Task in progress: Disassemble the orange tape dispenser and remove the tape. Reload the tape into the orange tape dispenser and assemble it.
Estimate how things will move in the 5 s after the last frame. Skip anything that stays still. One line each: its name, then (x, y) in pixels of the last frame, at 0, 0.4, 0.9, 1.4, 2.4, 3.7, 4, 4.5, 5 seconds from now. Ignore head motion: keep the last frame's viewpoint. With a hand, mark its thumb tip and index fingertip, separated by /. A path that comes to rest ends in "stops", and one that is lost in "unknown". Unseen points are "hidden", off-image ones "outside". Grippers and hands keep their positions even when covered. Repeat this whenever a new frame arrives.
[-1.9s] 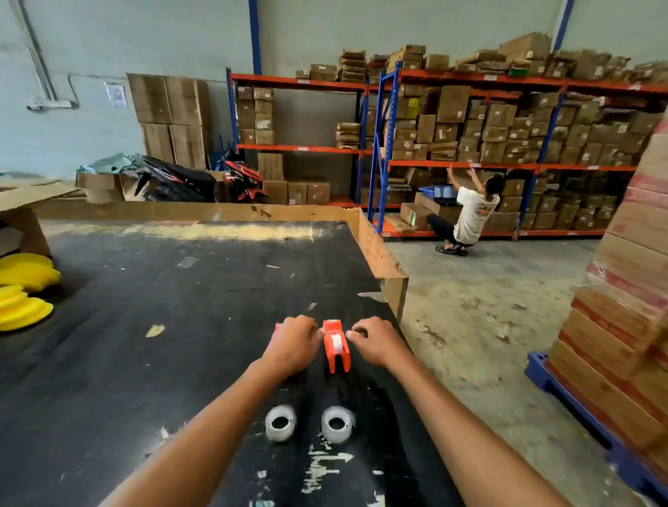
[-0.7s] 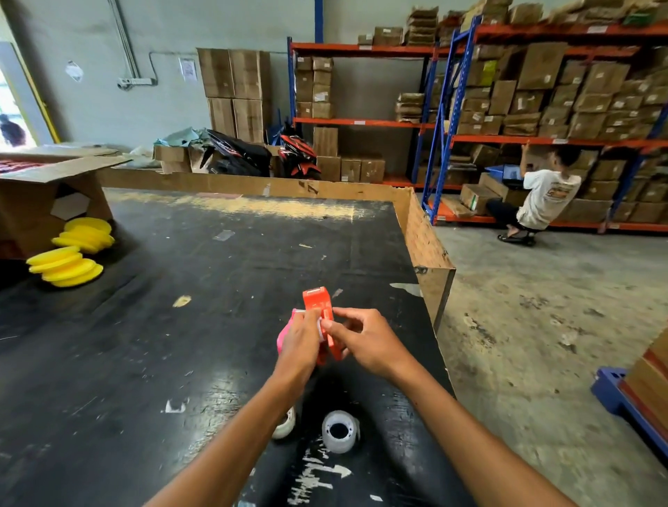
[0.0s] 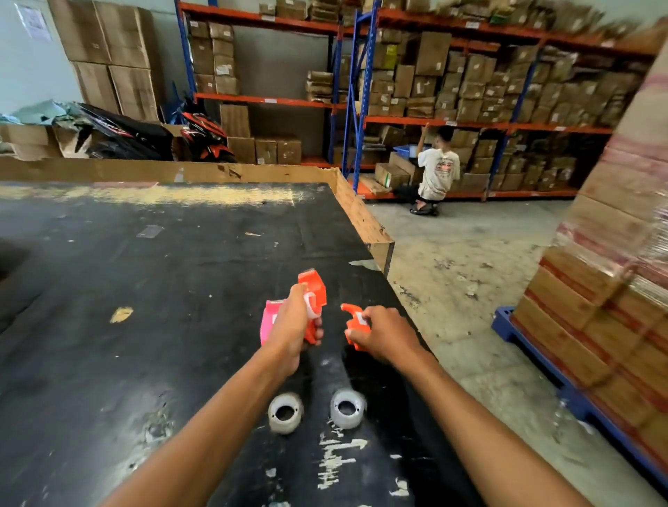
orange tape dispenser body: (312, 300) (307, 302) (329, 304) (322, 311) (318, 290) (289, 312) (305, 301) (310, 280) (303, 268)
orange dispenser side cover: (356, 324) (356, 339) (356, 339) (356, 339) (356, 339) (344, 323) (330, 299) (328, 284) (317, 275)
empty white tape core: (311, 305) (308, 311) (380, 368) (383, 378) (389, 397) stops
clear tape roll: (348, 408) (348, 408) (348, 408) (345, 407) (334, 294) (292, 324) (307, 314) (311, 300) (301, 288)
left hand: (308, 288)/(321, 308) (303, 294)/(319, 310) (319, 288)/(334, 314) (313, 295)/(335, 316) (318, 261)/(327, 303) (288, 302)/(301, 316) (299, 288)/(326, 300) (304, 274)/(332, 281) (290, 259)/(316, 260)
right hand: (347, 329)/(359, 328) (320, 299)/(320, 311) (372, 381)/(397, 373) (337, 419)/(349, 386) (340, 312)/(330, 269) (330, 327)/(341, 302) (320, 305)/(320, 284) (318, 290)/(324, 266) (312, 281)/(314, 255)

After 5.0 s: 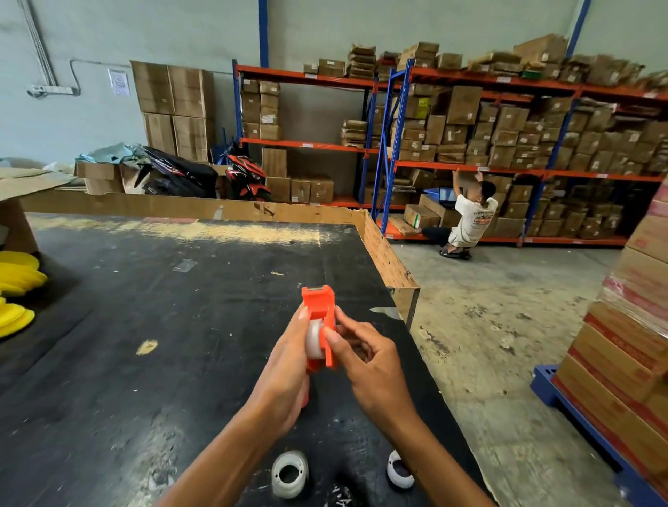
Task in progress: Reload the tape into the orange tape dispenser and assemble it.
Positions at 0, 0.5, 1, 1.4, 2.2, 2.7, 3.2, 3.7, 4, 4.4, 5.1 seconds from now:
orange tape dispenser body: (318, 319) (335, 340) (346, 354) (351, 356) (351, 367) (354, 369) (353, 365) (344, 363) (356, 361) (356, 364) (355, 374)
orange dispenser side cover: (330, 329) (347, 348) (356, 364) (360, 364) (361, 375) (363, 377) (364, 372) (354, 369) (369, 368) (367, 372) (368, 387)
clear tape roll: (315, 339) (337, 349) (348, 362) (352, 371) (349, 373) (351, 377) (350, 372) (343, 367) (358, 366) stops
left hand: (306, 309)/(332, 310) (329, 331)/(342, 333) (341, 349)/(341, 350) (345, 355)/(345, 349) (337, 360)/(339, 350) (340, 362)/(344, 355) (338, 360)/(345, 352) (331, 358)/(336, 356) (342, 356)/(350, 360) (344, 365)/(358, 365) (318, 364)/(325, 357)
right hand: (325, 334)/(330, 307) (346, 342)/(340, 328) (356, 342)/(344, 340) (347, 351)/(343, 356) (354, 317)/(354, 320) (350, 321)/(350, 324) (366, 314)/(352, 329) (363, 323)/(356, 326) (364, 349)/(354, 353) (363, 359)/(353, 365) (350, 339)/(344, 340)

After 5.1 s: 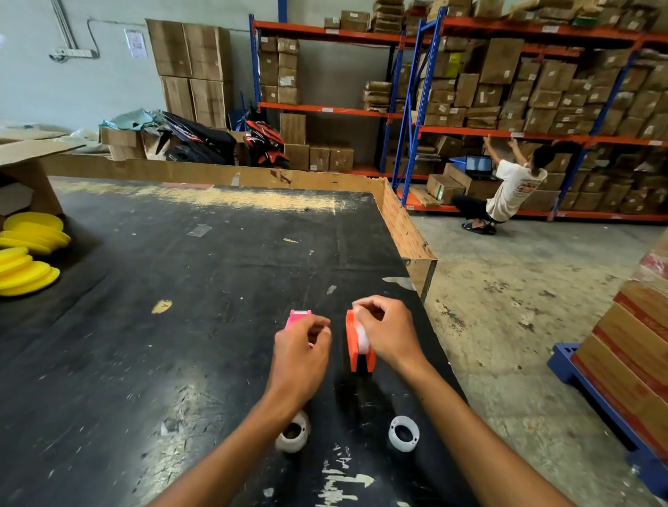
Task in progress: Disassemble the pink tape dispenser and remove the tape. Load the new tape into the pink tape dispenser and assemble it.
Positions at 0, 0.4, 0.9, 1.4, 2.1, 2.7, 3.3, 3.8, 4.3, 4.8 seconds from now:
orange tape dispenser body: (359, 341) (323, 338) stops
orange dispenser side cover: (371, 353) (340, 360) stops
clear tape roll: (361, 337) hidden hidden hidden hidden hidden (332, 346) stops
empty white tape core: (297, 336) (297, 336) (295, 335) (313, 316) (287, 311) (299, 339) (341, 448) (344, 442) stops
clear tape roll: (293, 433) (293, 433) (293, 433) (293, 433) (293, 433) (293, 433) (293, 433) (287, 383) (262, 361) (258, 357)
small clear plastic spindle: hidden hidden hidden (312, 316) (281, 315) (273, 338) (263, 372) (241, 381) (238, 367) (240, 360)
left hand: (323, 329)/(331, 323) (308, 362)/(304, 340) (314, 363)/(301, 346) (295, 360)/(285, 307) (280, 311)/(294, 318) (272, 327)/(276, 325) (259, 367)/(268, 357) (235, 373)/(247, 367) (229, 362)/(241, 356) (235, 356)/(243, 358)
right hand: (357, 307)/(351, 307) (301, 338)/(304, 343) (303, 336)/(303, 337) (305, 332)/(307, 313) (279, 318)/(299, 276) (279, 353)/(288, 325) (319, 438)/(323, 416) (270, 409)/(277, 368) (249, 388)/(255, 337) (248, 380)/(254, 328)

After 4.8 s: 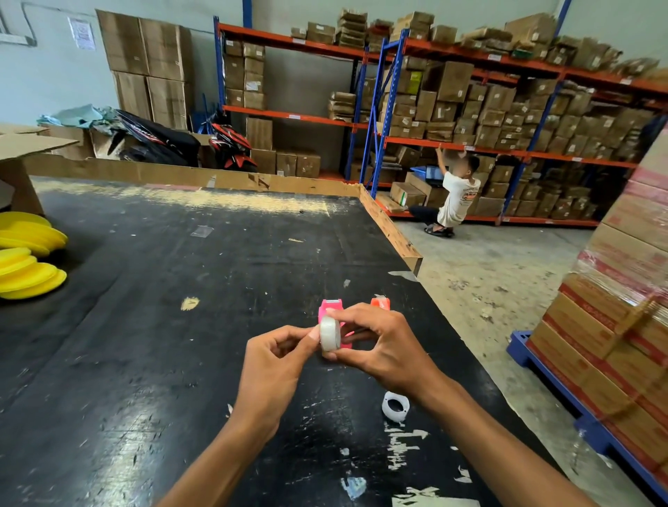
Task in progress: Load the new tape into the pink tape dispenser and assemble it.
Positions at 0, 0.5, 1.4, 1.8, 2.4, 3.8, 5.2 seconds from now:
clear tape roll: (330, 333) (327, 333) (350, 316) (348, 307) (335, 316) stops
left hand: (320, 330)/(328, 331) (333, 335)/(336, 330) (321, 311)/(332, 309) (327, 323)/(327, 314) (324, 320)/(333, 326) (324, 322)/(328, 314) (327, 321)/(330, 315)
right hand: (328, 352)/(326, 308) (324, 346)/(319, 318) (337, 326)/(341, 300) (342, 318)/(346, 302) (333, 323)/(331, 307) (335, 308)/(335, 320) (335, 300)/(334, 298)

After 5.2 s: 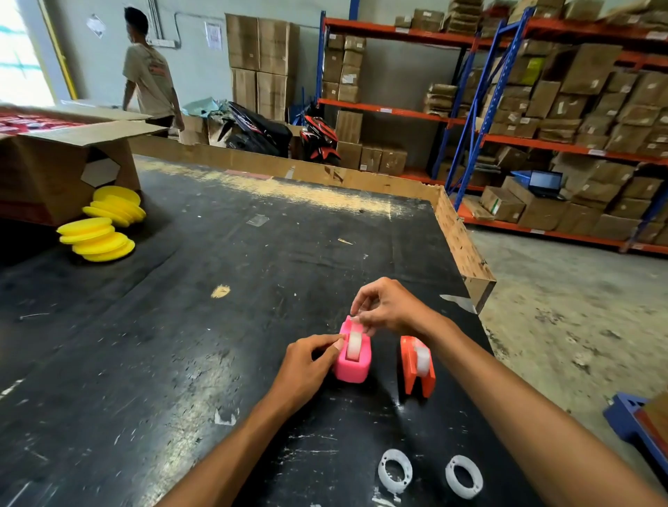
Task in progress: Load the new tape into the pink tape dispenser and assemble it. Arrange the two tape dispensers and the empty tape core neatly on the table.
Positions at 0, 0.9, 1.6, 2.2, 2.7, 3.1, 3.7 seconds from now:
empty white tape core: (463, 477) (463, 477) (463, 477) (463, 477) (456, 468) (360, 404) (296, 358)
empty white tape core: (395, 470) (395, 470) (395, 470) (395, 470) (391, 458) (297, 392) (241, 349)
left hand: (341, 342)/(348, 335) (339, 343)/(345, 334) (340, 343)/(347, 335) (348, 347)/(350, 333) (413, 484)/(411, 449) (311, 402)/(315, 368) (251, 357)/(258, 332)
right hand: (358, 319)/(357, 317) (354, 314)/(351, 311) (377, 312)/(378, 319) (433, 365)/(430, 361) (451, 492)/(451, 458) (354, 422)/(359, 403) (288, 359)/(299, 352)

